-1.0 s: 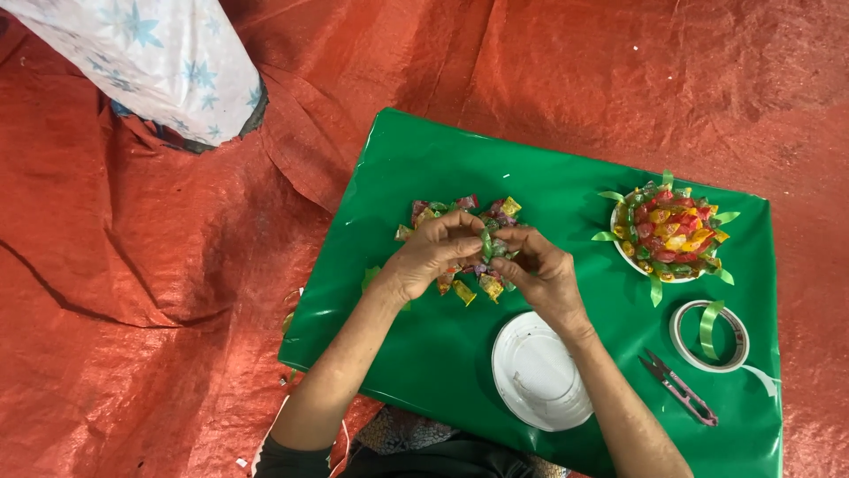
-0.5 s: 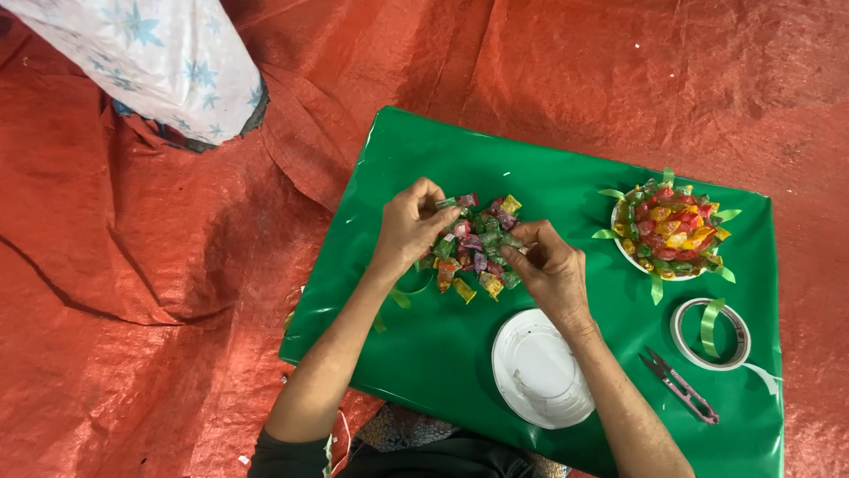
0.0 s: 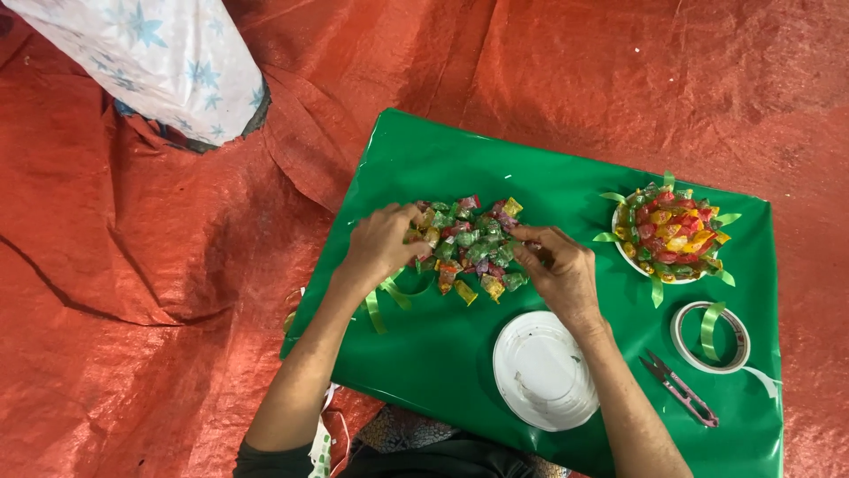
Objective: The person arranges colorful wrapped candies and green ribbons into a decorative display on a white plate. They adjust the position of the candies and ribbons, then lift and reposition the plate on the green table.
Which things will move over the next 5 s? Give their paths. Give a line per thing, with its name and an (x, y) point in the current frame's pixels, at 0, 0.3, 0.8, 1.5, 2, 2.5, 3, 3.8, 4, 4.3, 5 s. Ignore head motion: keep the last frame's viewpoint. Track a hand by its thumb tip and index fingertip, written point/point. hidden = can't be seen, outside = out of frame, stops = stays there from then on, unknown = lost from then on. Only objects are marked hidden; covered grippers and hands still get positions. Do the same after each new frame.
green wrapped candy: hidden hidden hidden hidden (472, 246) (451, 251) hidden hidden hidden hidden hidden
left hand: (427, 250)/(418, 225) (433, 235)/(429, 223) (423, 295)/(407, 303) (453, 250)/(439, 242) (461, 245)/(464, 241) (437, 258)/(436, 247) (456, 258)/(454, 246) (457, 258)/(454, 256) (457, 265)/(465, 252) (454, 260)/(468, 249) (403, 215)/(403, 201)
right hand: (514, 249)/(513, 235) (468, 292)/(473, 278) (475, 295)/(482, 281) (499, 262)/(503, 245) (495, 261)/(495, 249) (514, 249)/(513, 239) (501, 263)/(500, 250) (507, 260)/(502, 253) (512, 257)/(507, 252) (511, 257)/(507, 252) (549, 252)/(556, 234)

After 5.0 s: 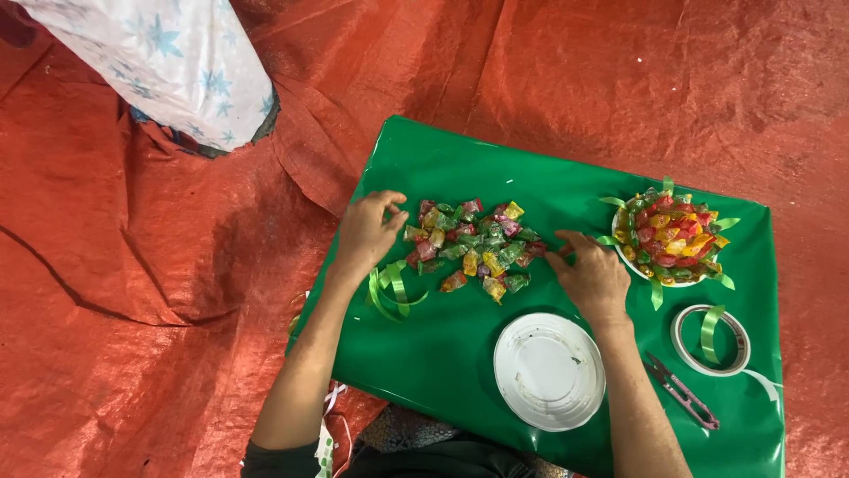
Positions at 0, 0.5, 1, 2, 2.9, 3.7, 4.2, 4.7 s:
white plate: (549, 372) (549, 372) (549, 372) (542, 395) (547, 359) (562, 336) (534, 324) (540, 303)
left hand: (407, 218)/(407, 204) (433, 233)/(439, 224) (416, 233)/(420, 227) (474, 255)/(475, 250) (471, 254)/(471, 255) (495, 374)/(501, 361) (494, 358)/(502, 342) (494, 358)/(499, 347)
right hand: (550, 254)/(556, 237) (532, 257)/(535, 243) (550, 251)/(547, 232) (542, 329)/(540, 332) (560, 308)/(562, 307) (599, 287)/(598, 278) (579, 284)/(578, 282) (589, 272)/(588, 272)

